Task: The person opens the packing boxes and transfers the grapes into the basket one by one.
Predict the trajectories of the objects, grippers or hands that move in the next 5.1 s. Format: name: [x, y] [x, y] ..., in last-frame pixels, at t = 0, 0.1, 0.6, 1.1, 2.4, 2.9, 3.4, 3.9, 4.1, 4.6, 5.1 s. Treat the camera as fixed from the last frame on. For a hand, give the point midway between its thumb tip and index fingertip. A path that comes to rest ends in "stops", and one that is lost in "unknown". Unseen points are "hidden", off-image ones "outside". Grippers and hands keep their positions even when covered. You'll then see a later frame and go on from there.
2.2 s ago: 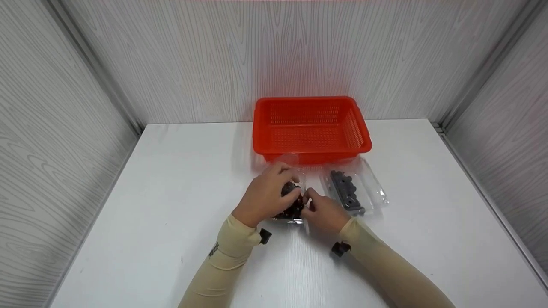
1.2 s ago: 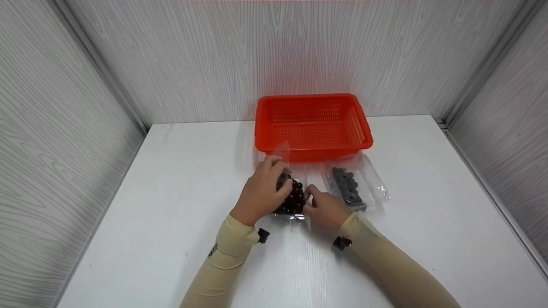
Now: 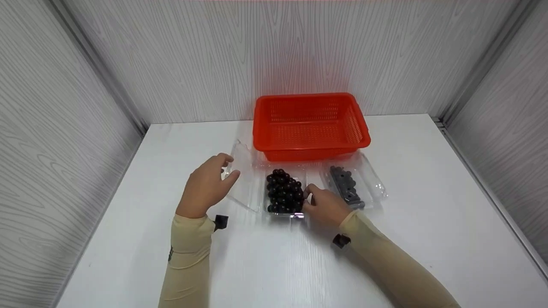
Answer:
left hand: [233, 163] [230, 165] [229, 175] [226, 180] [266, 189] [270, 193] stops
right hand: [301, 197] [301, 198] [302, 197] [302, 196] [291, 188] [292, 193] [292, 193] [292, 193] [292, 193] [291, 195] [289, 189]

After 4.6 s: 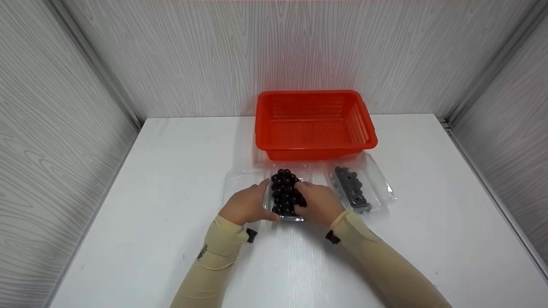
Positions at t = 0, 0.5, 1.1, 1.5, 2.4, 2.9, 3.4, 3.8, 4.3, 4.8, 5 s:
bunch of dark grapes: [287, 192] [287, 191] [290, 189] [289, 190] [290, 186] [290, 185] [291, 184] [292, 180] [293, 178] stops
right hand: [294, 197] [292, 190] [293, 186] [295, 188] [298, 182] [298, 179] [300, 175] [301, 175] [304, 173] stops

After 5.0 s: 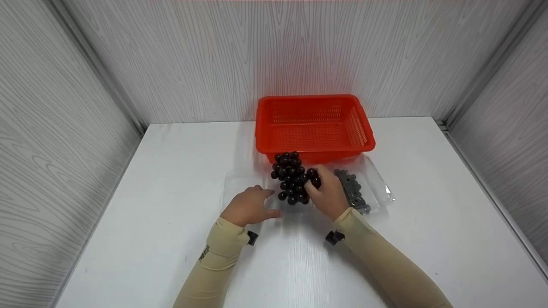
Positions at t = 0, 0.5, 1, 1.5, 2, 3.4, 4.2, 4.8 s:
bunch of dark grapes: [294, 178] [294, 177] [295, 175] [300, 170] [303, 167] [314, 153] [317, 141] [313, 131]
left hand: [275, 199] [273, 203] [273, 200] [272, 195] [270, 187] [277, 170] [281, 160] [280, 154]
right hand: [304, 173] [305, 172] [307, 170] [312, 166] [314, 165] [319, 155] [325, 133] [319, 122]

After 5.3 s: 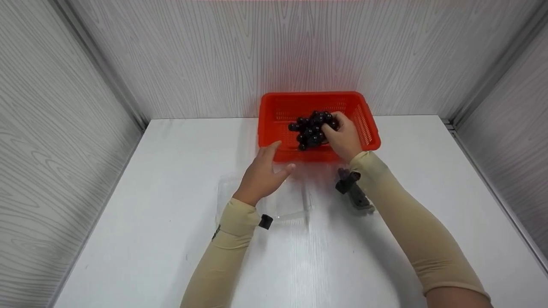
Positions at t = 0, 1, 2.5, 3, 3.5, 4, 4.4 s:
left hand: [284, 149] [288, 152] [291, 154] [292, 157] [288, 163] [288, 168] [290, 173]
right hand: [319, 119] [315, 123] [322, 127] [322, 140] [322, 158] [325, 162] [325, 163]

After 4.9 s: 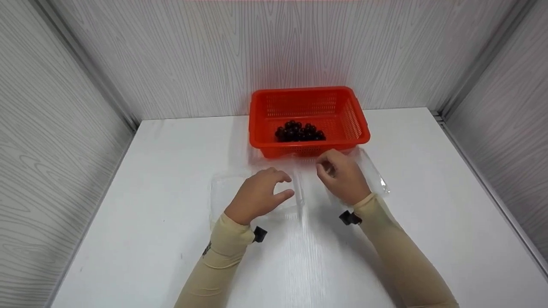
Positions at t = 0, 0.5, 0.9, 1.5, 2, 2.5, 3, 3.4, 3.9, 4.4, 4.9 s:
clear plastic clamshell box: [256, 198] [256, 198] [259, 197] [260, 195] [247, 197] [238, 192] [230, 187] stops
clear plastic box with dark grapes: [357, 178] [357, 178] [357, 178] [357, 178] [357, 178] [357, 178] [354, 178] [348, 181] [323, 184] [309, 186] [307, 186]
left hand: [288, 184] [290, 197] [292, 203] [287, 206] [273, 208] [267, 205] [267, 194] [275, 182] [296, 184] [303, 190] [297, 191]
right hand: [314, 161] [313, 163] [314, 163] [313, 167] [311, 172] [320, 166] [350, 159] [346, 166] [327, 175] [325, 178] [332, 184]

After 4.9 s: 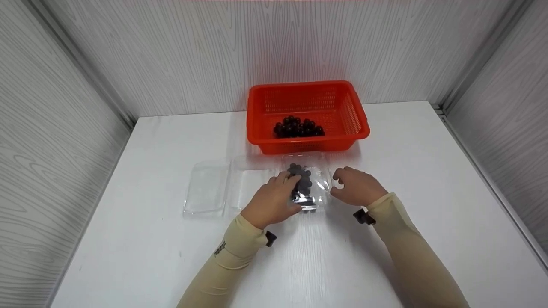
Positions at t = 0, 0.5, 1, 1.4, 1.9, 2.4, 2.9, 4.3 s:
clear plastic box with dark grapes: [306, 182] [301, 182] [288, 181] stops
right hand: [331, 180] [326, 185] [312, 187] [307, 190] stops

